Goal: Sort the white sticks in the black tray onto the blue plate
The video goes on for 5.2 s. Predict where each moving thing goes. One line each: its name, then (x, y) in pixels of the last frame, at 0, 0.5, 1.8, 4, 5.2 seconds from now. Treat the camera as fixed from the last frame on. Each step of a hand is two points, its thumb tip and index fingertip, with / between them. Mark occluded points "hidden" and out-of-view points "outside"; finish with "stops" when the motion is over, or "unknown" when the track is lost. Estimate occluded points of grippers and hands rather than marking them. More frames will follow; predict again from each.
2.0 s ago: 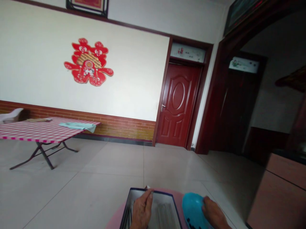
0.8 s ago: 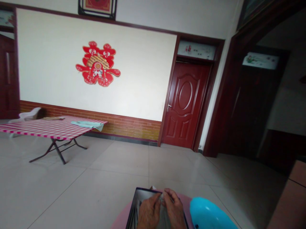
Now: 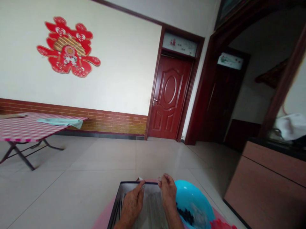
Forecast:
translucent white pen barrel: (150, 183) (149, 184) (144, 188) (147, 189) hidden
left hand: (142, 189)/(144, 181) (141, 189)/(145, 184) (143, 189)/(148, 185) (143, 192)/(146, 193) (143, 193)/(146, 193)
right hand: (163, 175)/(162, 173) (183, 201)/(179, 198) (148, 186)/(147, 182) (149, 186)/(148, 191) (151, 187)/(146, 195)

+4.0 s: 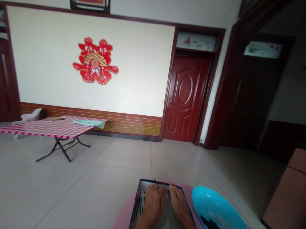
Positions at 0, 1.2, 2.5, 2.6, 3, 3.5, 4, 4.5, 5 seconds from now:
translucent white pen barrel: hidden hidden (150, 188) (149, 186) (155, 187) (161, 181) (166, 189) (167, 191) (165, 184)
left hand: (163, 193)/(166, 194) (163, 193)/(165, 194) (154, 178)/(153, 176) (154, 179)/(153, 176) (160, 182)/(161, 185) (161, 185)/(163, 181) (163, 192)/(167, 189) (163, 193)/(166, 190) (161, 187)/(163, 181)
right hand: (169, 187)/(167, 192) (170, 189)/(166, 196) (167, 190)/(161, 194) (170, 191)/(164, 190) (171, 196)/(165, 193) (177, 188)/(171, 186) (223, 214)/(215, 213) (202, 194)/(200, 195) (172, 185)/(170, 182)

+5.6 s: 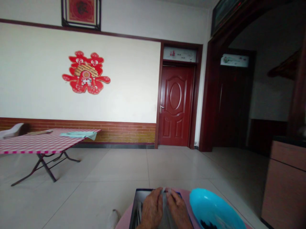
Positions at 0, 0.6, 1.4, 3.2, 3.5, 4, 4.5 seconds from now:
translucent white pen barrel: (163, 190) (166, 190) (167, 196) (166, 196) hidden hidden hidden
left hand: (160, 195)/(162, 189) (161, 196)/(164, 190) (164, 199)/(168, 204) (162, 198)/(163, 199) (158, 219)/(161, 223) outside (159, 200)/(160, 200)
right hand: (167, 192)/(164, 190) (172, 189)/(170, 187) (170, 193)/(167, 190) (176, 188)/(170, 187) (174, 188)/(169, 188) (172, 189)/(167, 190) unknown

